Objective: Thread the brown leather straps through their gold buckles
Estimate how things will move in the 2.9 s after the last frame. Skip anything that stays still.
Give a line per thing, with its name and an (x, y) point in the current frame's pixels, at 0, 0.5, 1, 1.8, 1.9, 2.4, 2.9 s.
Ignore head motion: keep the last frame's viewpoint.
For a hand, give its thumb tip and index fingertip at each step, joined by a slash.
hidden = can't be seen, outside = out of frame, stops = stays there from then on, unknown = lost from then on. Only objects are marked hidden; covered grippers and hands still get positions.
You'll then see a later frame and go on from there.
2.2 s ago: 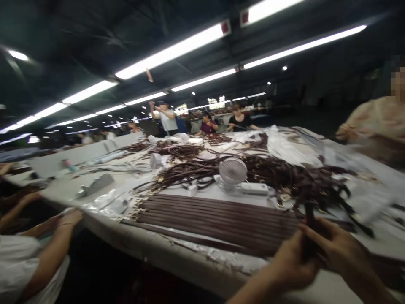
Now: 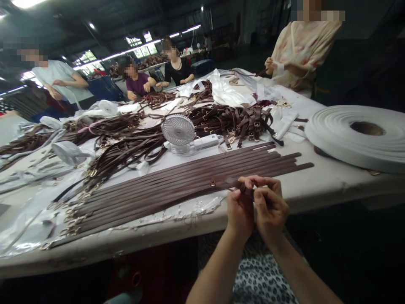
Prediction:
brown leather strap with gold buckle and clasps: (165, 208) (166, 205) (171, 204) (174, 202) (174, 203) (173, 202) (180, 199)
left hand: (239, 192)/(248, 191) (230, 189)/(247, 190) (242, 197)/(261, 203) (242, 204)/(259, 208) (243, 206)/(261, 210) (252, 208)/(265, 207) (269, 215)/(270, 229)
right hand: (257, 192)/(252, 197) (248, 202)/(244, 206) (252, 204)/(248, 194) (254, 209)/(248, 200) (256, 210)/(250, 202) (263, 211)/(258, 213) (275, 210)/(269, 210)

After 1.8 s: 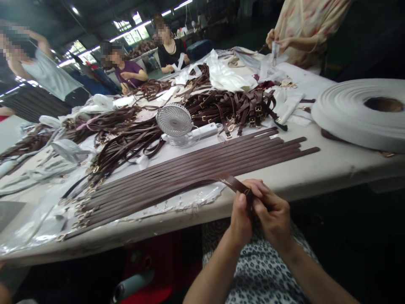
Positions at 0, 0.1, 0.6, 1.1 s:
left hand: (239, 195)/(258, 198) (241, 197)/(259, 200) (250, 198)/(264, 196) (268, 205)/(270, 218)
right hand: (253, 199)/(247, 190) (254, 200)/(249, 192) (262, 200)/(257, 202) (274, 200)/(268, 200)

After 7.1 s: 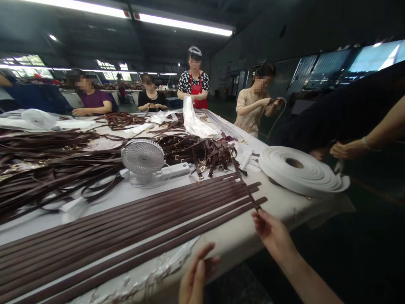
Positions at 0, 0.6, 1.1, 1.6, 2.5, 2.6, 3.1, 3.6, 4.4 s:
long brown leather strap: (130, 263) (130, 263) (130, 263) (130, 263) (147, 261) (148, 262) (135, 269) (113, 281) (88, 290)
short brown strap with gold buckle: (248, 192) (270, 217) (268, 225) (340, 252) (284, 207) (282, 211) (277, 224) (269, 218) (251, 198)
left hand: (215, 260)/(221, 247) (270, 221)/(276, 218) (286, 243)/(278, 230) (288, 233)/(290, 235) (268, 200)/(265, 199) (269, 202)/(266, 201) (271, 208)/(263, 207) (268, 221)/(263, 206) (242, 217)/(240, 209)
right hand: (258, 209)/(257, 209) (315, 280)/(299, 266) (315, 288)/(308, 275) (372, 235)/(374, 236) (286, 196)/(273, 189) (288, 198)/(275, 188) (274, 214)/(269, 197) (261, 226)/(256, 209) (261, 195)/(253, 183)

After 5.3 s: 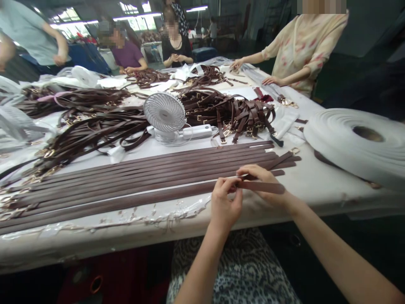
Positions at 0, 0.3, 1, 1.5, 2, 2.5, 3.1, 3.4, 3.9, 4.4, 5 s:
long brown leather strap: (114, 205) (109, 206) (114, 204) (119, 202) (122, 202) (130, 202) (124, 214) (124, 215) (123, 215) (128, 215) (128, 212)
short brown strap with gold buckle: (271, 165) (268, 168) (270, 168) (270, 168) (280, 165) (279, 161) (233, 147) (235, 149) (240, 152) (244, 148) (247, 150)
left hand: (239, 189)/(242, 180) (223, 181)/(223, 176) (220, 180)/(218, 180) (226, 185)/(227, 183) (235, 189)/(241, 186) (253, 186)/(257, 187) (237, 163)/(244, 150) (240, 164)/(246, 152) (239, 163)/(252, 160) (241, 165)/(254, 157) (247, 170)/(256, 155)
right hand: (243, 184)/(239, 175) (234, 181)/(234, 182) (232, 181)/(236, 183) (233, 182)/(239, 184) (244, 187)/(249, 175) (287, 178)/(265, 178) (249, 173)/(246, 192) (250, 176)/(251, 198) (248, 179)/(241, 195) (246, 181)/(240, 177) (247, 181)/(240, 180)

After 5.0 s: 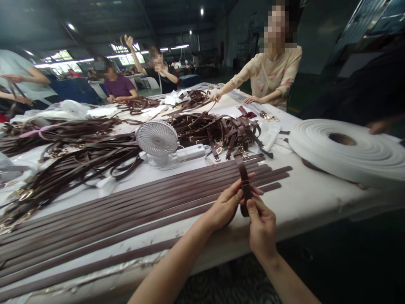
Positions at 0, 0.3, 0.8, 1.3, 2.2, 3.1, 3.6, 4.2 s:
long brown leather strap: (123, 257) (126, 256) (128, 248) (134, 240) (138, 230) (116, 242) (118, 243) (124, 240)
short brown strap with gold buckle: (242, 169) (240, 168) (246, 169) (263, 180) (258, 174) (234, 181) (235, 182) (239, 187)
left hand: (246, 190)/(252, 174) (243, 190)/(251, 173) (247, 195)/(259, 184) (251, 202)/(259, 204) (248, 189)/(255, 185) (235, 185)/(237, 179) (241, 190)/(241, 182) (246, 199)/(251, 192)
right hand: (248, 201)/(241, 201) (246, 197)/(240, 202) (251, 195)/(244, 194) (257, 200)/(259, 195) (271, 178)/(267, 178) (251, 186)/(256, 193) (249, 189)/(253, 207) (255, 201)/(251, 212)

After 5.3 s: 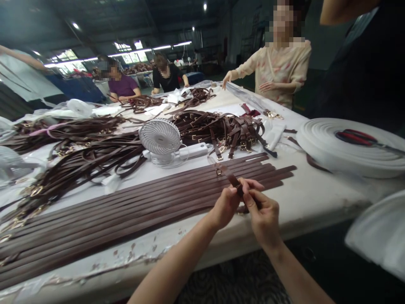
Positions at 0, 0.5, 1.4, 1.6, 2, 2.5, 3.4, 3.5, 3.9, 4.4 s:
short brown strap with gold buckle: (235, 183) (237, 181) (241, 181) (246, 182) (253, 183) (242, 177) (232, 181) (232, 181) (236, 183) (249, 187)
left hand: (238, 189)/(245, 195) (237, 185)/(251, 190) (248, 195)/(254, 177) (250, 199)/(254, 175) (257, 207)/(257, 182) (246, 186)/(247, 170) (233, 187)/(239, 191) (231, 187)/(238, 190) (237, 188)/(246, 193) (250, 194)/(266, 188)
right hand: (244, 194)/(239, 196) (245, 196)/(245, 191) (260, 206)/(262, 205) (266, 203)/(261, 198) (260, 200)/(256, 198) (239, 206)/(245, 187) (243, 195)/(240, 205) (241, 195)/(237, 203) (241, 193)/(236, 189) (262, 194)/(255, 186)

